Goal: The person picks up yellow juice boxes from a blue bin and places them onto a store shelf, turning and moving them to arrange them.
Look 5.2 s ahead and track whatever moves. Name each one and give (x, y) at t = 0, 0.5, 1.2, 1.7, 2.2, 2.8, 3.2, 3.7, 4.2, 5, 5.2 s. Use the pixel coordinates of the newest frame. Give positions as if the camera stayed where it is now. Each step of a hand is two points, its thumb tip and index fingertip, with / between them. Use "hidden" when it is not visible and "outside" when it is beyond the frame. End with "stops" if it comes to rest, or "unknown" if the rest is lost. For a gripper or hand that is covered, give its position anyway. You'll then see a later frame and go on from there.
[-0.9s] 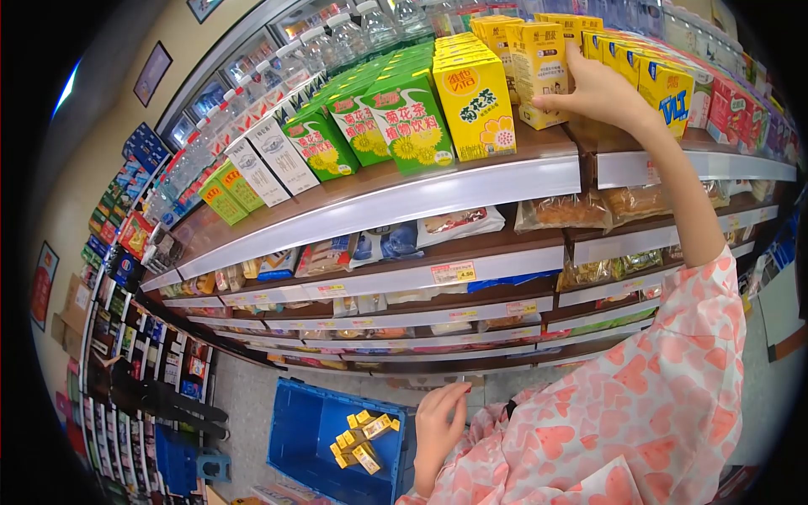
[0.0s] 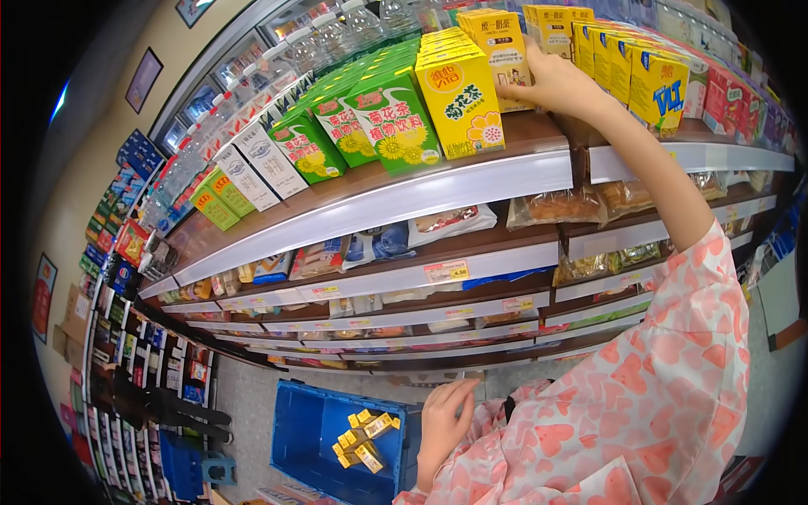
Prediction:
yellow milk tea cartons: (369, 457) (369, 457) (369, 457) (369, 457) (369, 457) (366, 457) (375, 455) (379, 455) (374, 456) (367, 407) (381, 387)
left hand: (471, 396)/(474, 382) (475, 398)/(479, 384) (449, 400)/(450, 386) (417, 420)/(416, 411) (363, 448)/(362, 441) (370, 465)/(359, 459) (378, 459)/(384, 461) (387, 461)/(388, 458) (385, 458)/(381, 455) (363, 438)/(361, 428) (380, 426)/(376, 414)
right hand: (501, 88)/(521, 47) (504, 95)/(519, 49) (519, 288)/(508, 286) (459, 416)/(449, 411) (419, 454)/(409, 445) (386, 432)/(382, 418) (404, 442)/(403, 426) (414, 451)/(412, 440) (400, 452)/(398, 441) (354, 425)/(373, 407) (359, 406)/(382, 390)

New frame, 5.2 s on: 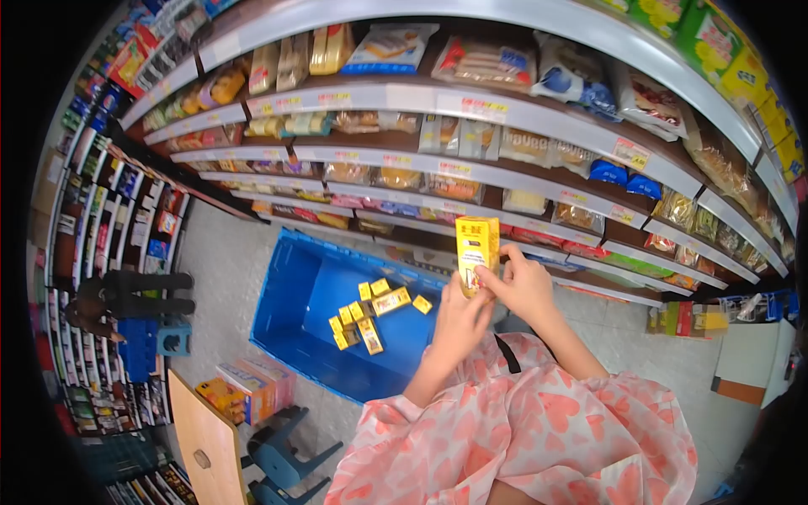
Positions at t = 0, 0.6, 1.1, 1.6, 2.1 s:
yellow milk tea cartons: (477, 254) (639, 216) hidden (746, 77) (743, 75)
left hand: (489, 305)/(494, 287) (623, 285)/(643, 256) (607, 283)/(611, 246) (611, 278)/(614, 246) (615, 283)/(619, 251)
right hand: (476, 273)/(499, 258) (653, 231)/(665, 222) unknown

